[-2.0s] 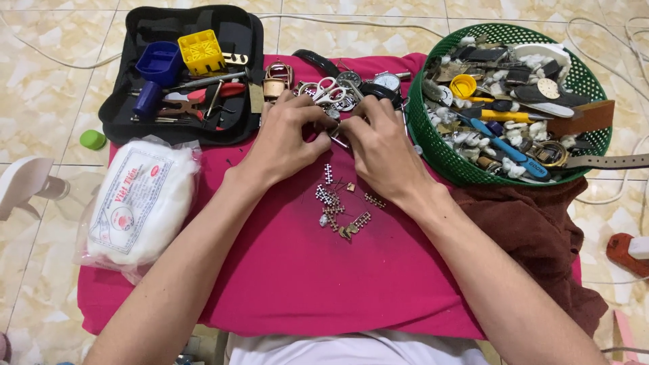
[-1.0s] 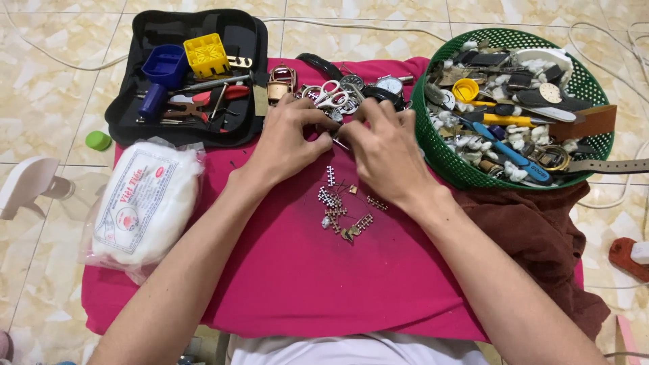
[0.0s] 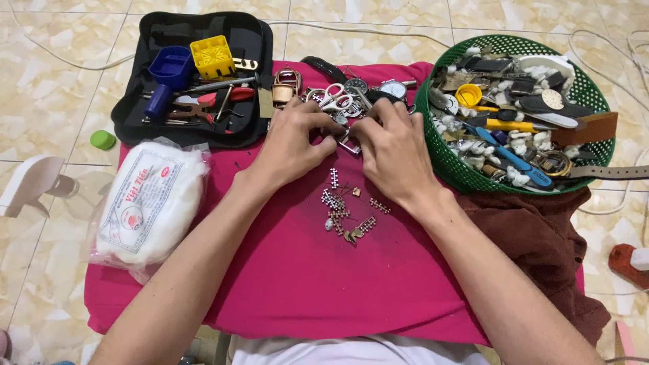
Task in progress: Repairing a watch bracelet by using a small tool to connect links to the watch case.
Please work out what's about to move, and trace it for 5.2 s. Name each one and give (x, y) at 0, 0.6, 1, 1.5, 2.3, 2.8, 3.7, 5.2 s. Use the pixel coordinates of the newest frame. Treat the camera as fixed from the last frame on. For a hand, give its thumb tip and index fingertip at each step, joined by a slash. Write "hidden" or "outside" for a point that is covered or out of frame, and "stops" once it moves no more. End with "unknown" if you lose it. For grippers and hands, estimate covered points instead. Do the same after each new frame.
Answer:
left hand: (331, 141)/(337, 135) (332, 142)/(336, 136) (331, 142)/(336, 137) (330, 142)/(336, 136) (356, 162)/(349, 131) (355, 161)/(345, 134) (353, 164)/(348, 134) (348, 158)/(348, 137)
right hand: (359, 129)/(355, 134) (356, 135)/(351, 140) (354, 135)/(350, 143) (353, 135)/(353, 139) (355, 136)/(351, 138) (357, 142)/(355, 141) (356, 147)/(350, 140) (352, 148)/(348, 147)

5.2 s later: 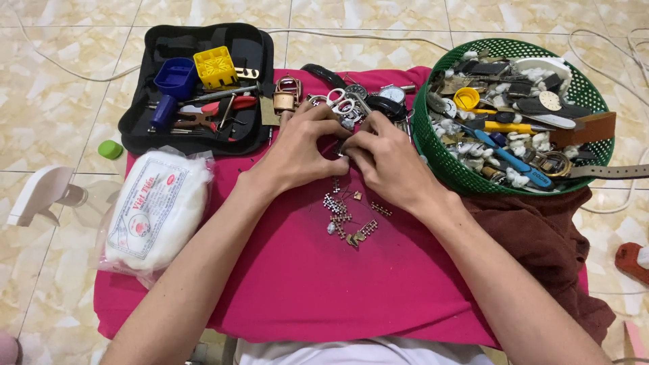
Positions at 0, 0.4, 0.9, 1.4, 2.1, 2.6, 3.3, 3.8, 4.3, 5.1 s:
left hand: (348, 162)/(347, 141) (347, 166)/(346, 141) (343, 162)/(346, 142) (339, 163)/(347, 142) (340, 163)/(348, 141) (344, 160)/(344, 134) (352, 163)/(333, 140) (351, 163)/(331, 143) (343, 159)/(342, 138) (340, 140)/(343, 136)
right hand: (352, 152)/(348, 151) (352, 146)/(351, 143) (351, 147)/(348, 146) (349, 153)/(352, 156) (353, 148)/(353, 149) (362, 134)/(358, 133) (364, 148)/(361, 144) (360, 152)/(357, 152) (366, 146)/(363, 143) (363, 150)/(360, 147)

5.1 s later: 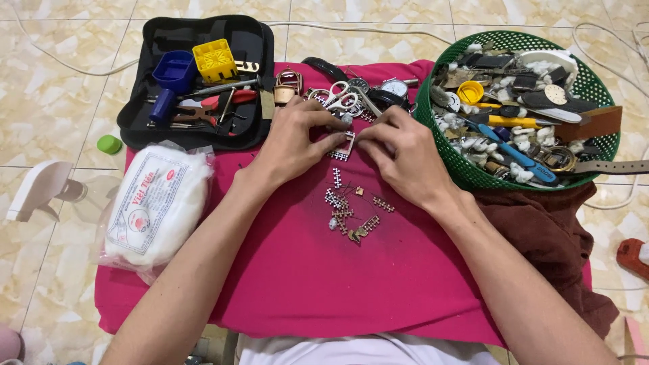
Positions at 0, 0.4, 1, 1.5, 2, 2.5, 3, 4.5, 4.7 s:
right hand: (364, 145)/(361, 141) (355, 151)/(351, 150) (355, 156)/(350, 155) (356, 155)/(351, 153) (356, 155)/(351, 154) (360, 145)/(354, 145) stops

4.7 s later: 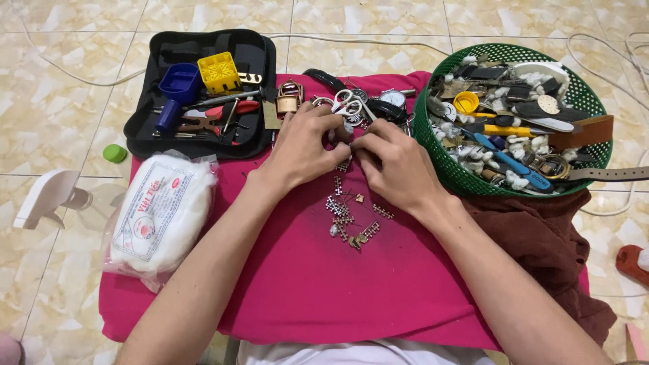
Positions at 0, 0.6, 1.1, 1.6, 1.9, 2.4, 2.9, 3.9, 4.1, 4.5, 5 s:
right hand: (360, 152)/(357, 151) (362, 157)/(358, 157) (362, 158)/(356, 158) (364, 154)/(358, 153) (363, 155)/(356, 153) (360, 166)/(354, 165) (360, 162)/(360, 159) (359, 161)/(355, 160) (360, 161)/(353, 161) (361, 158)/(355, 157) (361, 170)/(357, 170)

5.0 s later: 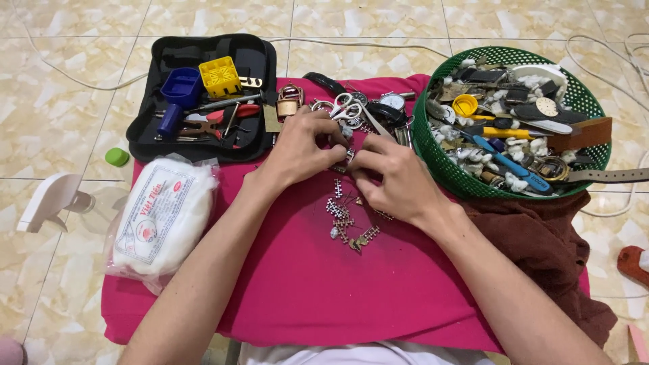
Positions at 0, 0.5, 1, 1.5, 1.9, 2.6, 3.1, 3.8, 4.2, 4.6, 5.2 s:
right hand: (359, 173)/(356, 172) (362, 165)/(358, 168) (361, 167)/(359, 168) (355, 175)/(352, 177) (362, 159)/(358, 159) (361, 165)/(354, 166) (362, 158)/(356, 157) (358, 169)/(351, 170) (358, 167)/(353, 167) (364, 164)/(357, 160) (359, 155)/(354, 150)

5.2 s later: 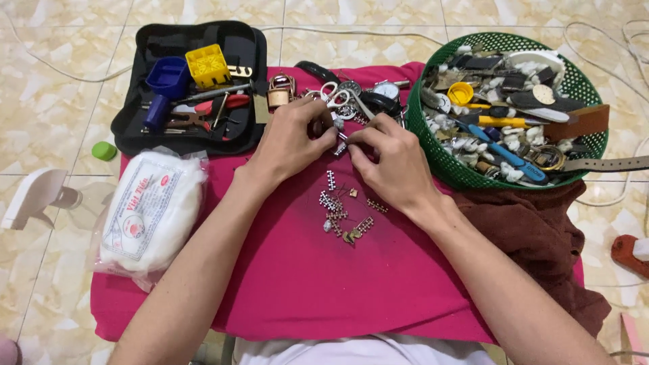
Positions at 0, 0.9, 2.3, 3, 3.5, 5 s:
left hand: (334, 133)/(328, 131) (335, 134)/(327, 133) (336, 134)/(327, 134) (335, 134)/(329, 132) (325, 144)/(341, 132) (333, 145)/(350, 114)
right hand: (355, 148)/(350, 142) (352, 155)/(347, 150) (346, 157)/(341, 152) (346, 158)/(341, 153) (351, 157)/(347, 151) (355, 145)/(346, 138)

